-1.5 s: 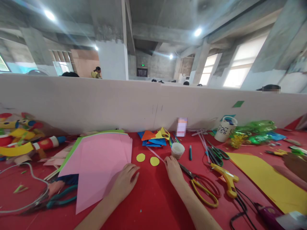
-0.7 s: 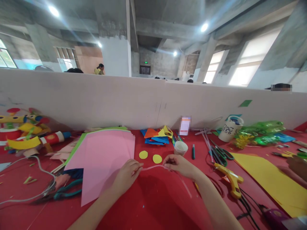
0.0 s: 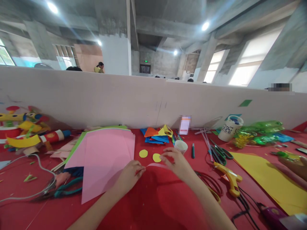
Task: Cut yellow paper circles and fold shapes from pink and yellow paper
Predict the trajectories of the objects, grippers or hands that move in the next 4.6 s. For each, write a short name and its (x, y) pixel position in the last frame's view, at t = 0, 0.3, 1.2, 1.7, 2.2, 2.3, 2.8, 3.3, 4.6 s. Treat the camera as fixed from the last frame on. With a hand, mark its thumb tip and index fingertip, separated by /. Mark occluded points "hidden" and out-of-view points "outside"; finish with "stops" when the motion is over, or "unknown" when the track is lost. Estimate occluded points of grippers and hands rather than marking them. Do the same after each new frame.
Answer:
pink paper strip: (159, 165) (182, 174) (175, 212) (161, 198) (157, 193) (148, 194) (146, 193) (139, 194) (134, 195)
left hand: (144, 169)/(145, 175) (143, 168)/(146, 173) (146, 173)/(146, 180) (148, 171)/(148, 178) (147, 172)/(149, 172) (147, 172)/(149, 171) (149, 167)/(149, 165) (147, 164)/(146, 164) (149, 167)/(150, 167)
right hand: (160, 160)/(159, 159) (152, 169)/(151, 172) (152, 168)/(152, 173) (153, 167)/(151, 171) (151, 171)/(150, 174) (149, 171)/(149, 172) (149, 166)/(150, 167) (149, 169)/(149, 164) (149, 166)/(147, 164)

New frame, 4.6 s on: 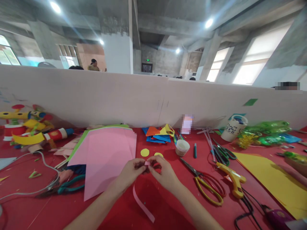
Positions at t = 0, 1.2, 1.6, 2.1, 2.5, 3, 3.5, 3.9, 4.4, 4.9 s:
pink paper strip: (135, 193) (122, 198) (123, 196) (122, 197) (125, 197) (129, 197) (132, 197) (125, 197) (130, 197) (125, 198)
left hand: (150, 166)/(151, 166) (148, 175)/(148, 177) (150, 168)/(145, 176) (151, 170)/(147, 176) (151, 170)/(146, 177) (151, 170)/(147, 175) (150, 169)/(148, 175) (149, 169)/(147, 174) (152, 171)/(150, 176) (150, 171)/(146, 181)
right hand: (151, 165)/(148, 162) (152, 170)/(154, 172) (151, 170)/(153, 172) (150, 169)/(152, 172) stops

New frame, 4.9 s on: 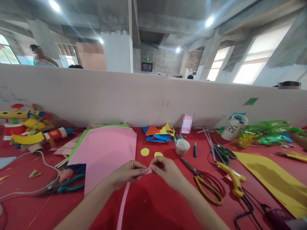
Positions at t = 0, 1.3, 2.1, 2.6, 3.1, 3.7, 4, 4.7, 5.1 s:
pink paper strip: (125, 197) (128, 193) (131, 191) (132, 190) (132, 190) (130, 189) (131, 190) (135, 188) (144, 183)
left hand: (150, 171)/(146, 180) (150, 164)/(146, 171) (151, 166)/(147, 173) (149, 166)/(146, 175) (146, 170)/(144, 176) (148, 169)/(145, 176) (148, 169)/(145, 176) (147, 162)/(146, 169) (148, 163)/(149, 168)
right hand: (151, 166)/(151, 169) (150, 165)/(151, 161) (149, 163)/(149, 161) (149, 166)/(148, 165) (150, 172)/(148, 172) (150, 169)/(151, 166) (150, 169)/(150, 166) (150, 172)/(145, 169) (151, 168)/(147, 168)

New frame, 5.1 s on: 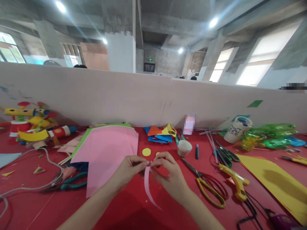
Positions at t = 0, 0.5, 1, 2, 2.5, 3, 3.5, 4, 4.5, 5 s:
pink paper strip: (146, 183) (160, 175) (148, 179) (158, 180) (157, 186) (160, 182) (163, 180) (154, 162) stops
left hand: (150, 163)/(151, 168) (152, 168)/(152, 171) (150, 170)/(152, 175) (151, 170)/(150, 174) (154, 173)/(151, 178) (156, 168)/(152, 180) (153, 175)/(151, 185) (155, 169)/(153, 179) (154, 171)/(153, 181) (155, 169)/(154, 178)
right hand: (153, 168)/(150, 168) (153, 166)/(153, 161) (155, 166)/(153, 166) (153, 166)/(153, 169) (153, 167)/(154, 169) (154, 165)/(154, 168) (152, 166)/(160, 171) (159, 162)/(159, 160) (155, 167)/(153, 166) (154, 165)/(155, 163)

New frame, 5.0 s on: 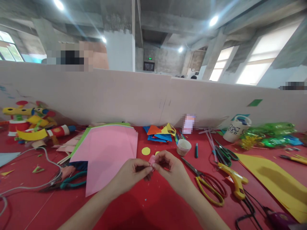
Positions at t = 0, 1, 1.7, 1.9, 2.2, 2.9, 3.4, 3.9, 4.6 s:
pink paper strip: (153, 160) (149, 162) (146, 174) (146, 175) (147, 175) (157, 189) (154, 188) (154, 188) (149, 187)
left hand: (154, 168)/(153, 177) (151, 169)/(149, 182) (152, 167)/(150, 171) (151, 167)/(149, 173) (152, 164)/(150, 172) (151, 162)/(152, 166) (151, 159)/(151, 167) (150, 160)/(151, 166) (151, 164)/(152, 168)

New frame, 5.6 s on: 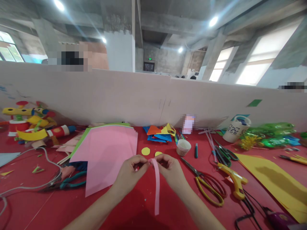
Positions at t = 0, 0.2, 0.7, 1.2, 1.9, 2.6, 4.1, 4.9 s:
pink paper strip: (157, 181) (157, 177) (156, 168) (151, 165) (149, 181) (145, 188) (151, 155) (149, 158)

